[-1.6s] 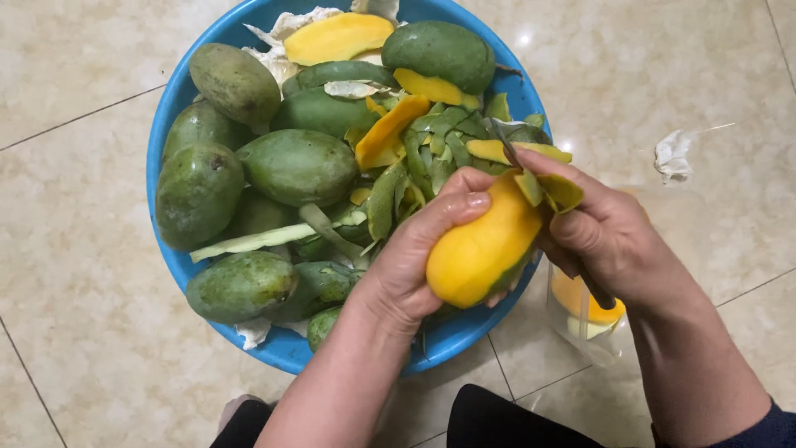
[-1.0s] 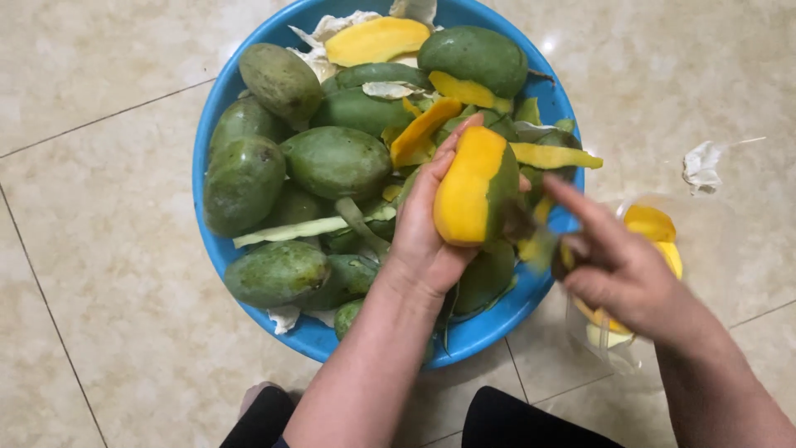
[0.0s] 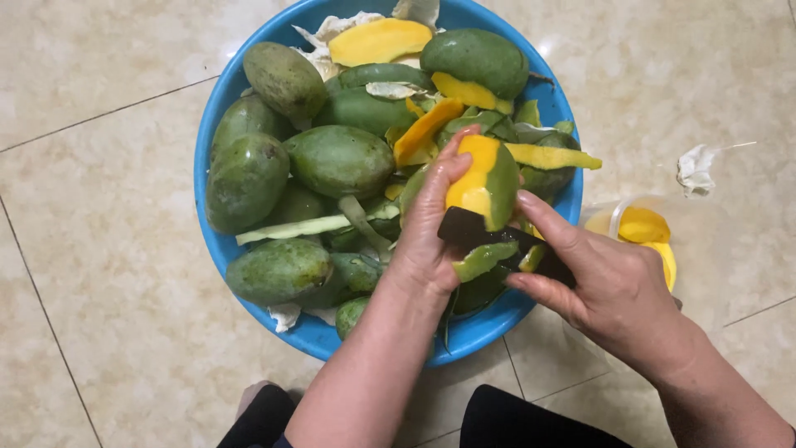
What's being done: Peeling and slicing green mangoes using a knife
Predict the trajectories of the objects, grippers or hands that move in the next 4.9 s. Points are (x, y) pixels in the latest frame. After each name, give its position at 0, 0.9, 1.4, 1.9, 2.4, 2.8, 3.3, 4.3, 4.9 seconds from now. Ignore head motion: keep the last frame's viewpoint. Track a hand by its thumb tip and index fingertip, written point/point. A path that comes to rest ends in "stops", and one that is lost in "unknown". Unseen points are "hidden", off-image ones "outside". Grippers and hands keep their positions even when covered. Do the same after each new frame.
peeled yellow mango: (481, 182) (481, 181) (493, 182) (500, 196) (517, 229) (478, 194) (473, 179) (491, 196) (453, 178)
dark knife: (529, 253) (550, 246) (545, 217) (550, 198) (587, 245) (589, 252) (552, 254) (556, 205) (566, 154)
left hand: (463, 165)/(474, 126) (462, 166)/(468, 112) (471, 169)/(472, 139) (481, 177)/(490, 149) (505, 203)/(520, 183) (455, 164)/(491, 126) (450, 147)/(473, 121) (477, 169)/(499, 119) (422, 157)/(453, 109)
right hand: (515, 281)/(525, 195) (543, 280)/(545, 198) (530, 250)/(537, 169) (539, 230)/(537, 157) (568, 185)/(541, 142) (578, 245)/(559, 179) (541, 287)/(545, 208) (539, 230)/(538, 154) (562, 199)/(545, 159)

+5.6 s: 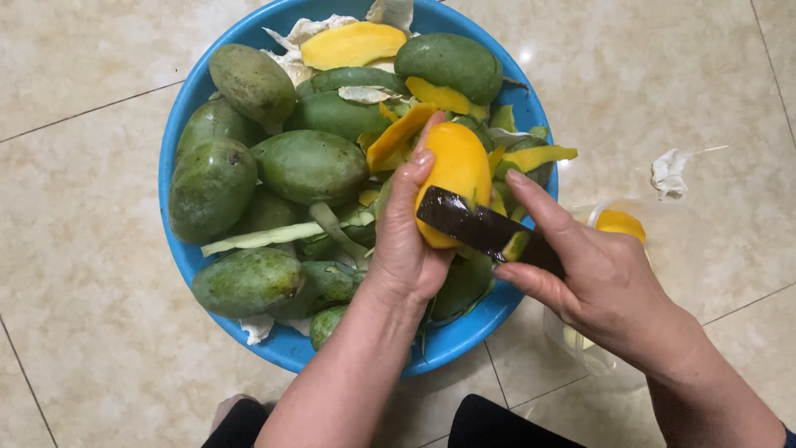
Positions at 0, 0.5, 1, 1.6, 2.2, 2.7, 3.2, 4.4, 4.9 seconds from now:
peeled yellow mango: (453, 178) (433, 180) (413, 179) (408, 180) (553, 248) (603, 296) (568, 288) (572, 304) (550, 304)
dark knife: (522, 244) (542, 190) (523, 209) (530, 226) (716, 372) (685, 418) (649, 382) (608, 364) (589, 362)
left hand: (425, 161)/(441, 113) (397, 158)/(432, 138) (370, 161)/(421, 143) (360, 163)/(401, 117) (523, 211)/(551, 193) (588, 260)/(593, 245) (558, 254)/(573, 258) (568, 256)/(565, 258) (550, 259)/(541, 261)
right hand: (505, 277)/(516, 181) (538, 232)/(528, 144) (525, 256)/(502, 198) (515, 253)/(514, 162) (765, 397)/(686, 258) (715, 437)/(656, 312) (668, 389)/(625, 297) (603, 380)/(620, 306) (585, 373)/(595, 308)

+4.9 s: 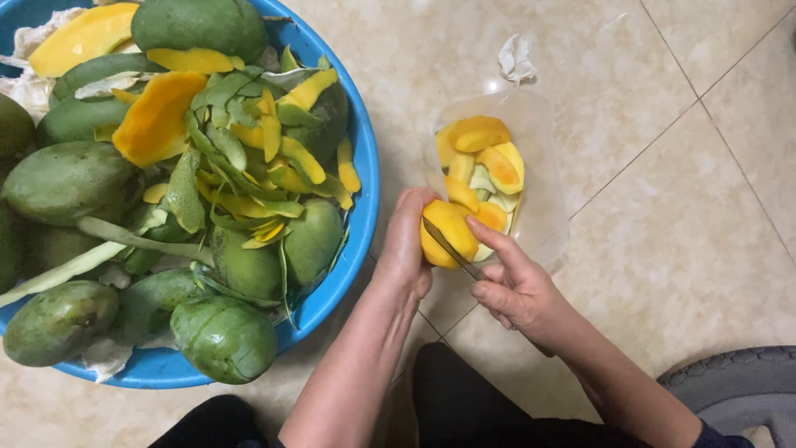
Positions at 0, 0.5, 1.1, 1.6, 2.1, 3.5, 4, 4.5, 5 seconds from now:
peeled yellow mango: (448, 234) (453, 241) (452, 248) (459, 243) (476, 239) (462, 240) (458, 218) (464, 207) (464, 218)
dark knife: (478, 276) (476, 269) (485, 284) (497, 287) (508, 263) (547, 213) (566, 273) (523, 317) (520, 299)
left hand: (430, 191)/(428, 197) (447, 191)/(449, 205) (455, 199)/(458, 206) (409, 173)/(469, 204) (487, 234)/(489, 191) (456, 201)/(454, 178) (438, 182)/(471, 150) (443, 169)/(468, 144) (455, 180)/(472, 168)
right hand: (475, 288)/(471, 222) (469, 275)/(464, 205) (475, 286)/(470, 209) (482, 266)/(475, 192) (485, 279)/(496, 190) (535, 248)/(549, 171) (567, 297)/(578, 229) (518, 352)/(519, 255) (516, 334)/(520, 251)

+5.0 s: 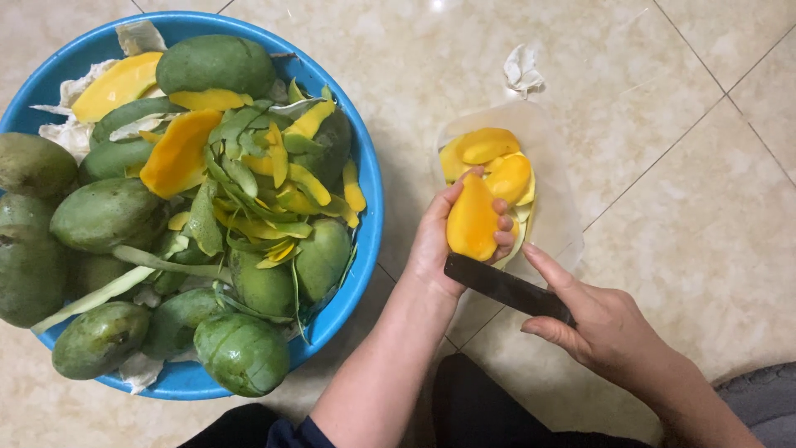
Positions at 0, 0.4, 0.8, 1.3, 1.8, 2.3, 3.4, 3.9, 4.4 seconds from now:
peeled yellow mango: (473, 219) (482, 228) (484, 231) (481, 235) (487, 241) (493, 249) (511, 256) (493, 232) (485, 231)
dark knife: (532, 299) (526, 296) (500, 274) (506, 268) (519, 255) (520, 246) (550, 205) (575, 308) (507, 297)
left hand: (461, 183)/(478, 169) (473, 192)/(487, 182) (475, 198)/(486, 186) (468, 193)/(487, 184) (472, 194)/(496, 187) (480, 200)/(502, 197) (496, 227)/(505, 201) (476, 188)/(490, 187) (460, 177)/(491, 200)
right hand: (529, 334)/(532, 250) (519, 322)/(529, 250) (487, 300)/(494, 226) (494, 291)/(499, 222) (496, 267)/(497, 202) (503, 257)/(504, 202) (554, 229)/(551, 174) (579, 329)/(557, 246) (497, 315)/(502, 240)

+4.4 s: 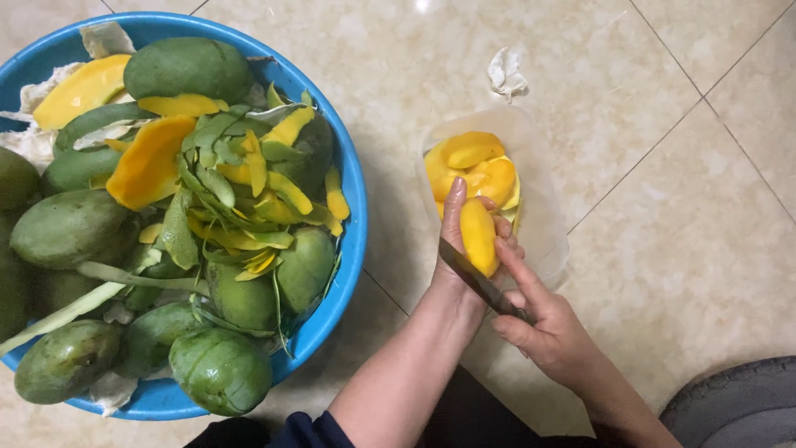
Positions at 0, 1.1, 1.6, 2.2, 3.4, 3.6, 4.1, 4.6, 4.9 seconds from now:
peeled yellow mango: (479, 236) (499, 244) (493, 258) (486, 257) (505, 242) (500, 246) (505, 250) (498, 241) (491, 239)
dark knife: (502, 304) (509, 284) (519, 298) (510, 283) (538, 254) (533, 254) (536, 255) (531, 252) (522, 242)
left hand: (453, 183)/(485, 205) (465, 185)/(500, 198) (478, 203)/(497, 221) (472, 209)/(489, 212) (485, 215)/(500, 216) (489, 234)/(492, 220) (491, 245)/(500, 230) (478, 227)/(484, 229) (473, 224)/(481, 228)
right hand: (493, 322)/(497, 246) (506, 297)/(517, 221) (501, 318)/(512, 234) (505, 314)/(489, 220) (526, 274)/(529, 199) (519, 275)/(523, 204) (513, 275)/(520, 211) (515, 273)/(517, 218) (508, 263)/(506, 218)

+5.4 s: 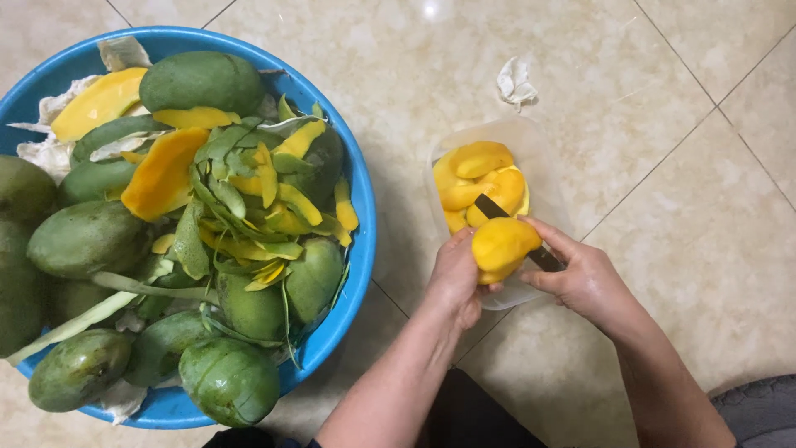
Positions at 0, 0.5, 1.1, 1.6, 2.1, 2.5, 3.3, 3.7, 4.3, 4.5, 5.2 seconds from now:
peeled yellow mango: (502, 249) (503, 255) (473, 234) (467, 237) (487, 258) (480, 260) (507, 255) (515, 257) (514, 249) (504, 239) (490, 240)
dark knife: (540, 254) (559, 259) (549, 313) (525, 328) (513, 311) (517, 307) (537, 288) (551, 294) (549, 278) (538, 264) (542, 252)
left hand: (480, 224)/(494, 230) (478, 260)/(482, 237) (455, 196)/(472, 180) (448, 196)/(471, 180) (472, 222)/(486, 217) (461, 218)/(483, 216) (504, 284)/(516, 199) (513, 274)/(523, 203) (509, 264)/(519, 211) (500, 244)/(513, 221) (486, 240)/(481, 213)
right hand: (523, 281)/(521, 228) (552, 295)/(560, 218) (555, 348)/(558, 257) (517, 355)/(525, 277) (504, 332)/(507, 263) (517, 332)/(514, 269) (525, 316)/(531, 248) (536, 323)/(540, 246) (539, 307)/(550, 227) (530, 292)/(542, 213) (530, 273)/(543, 210)

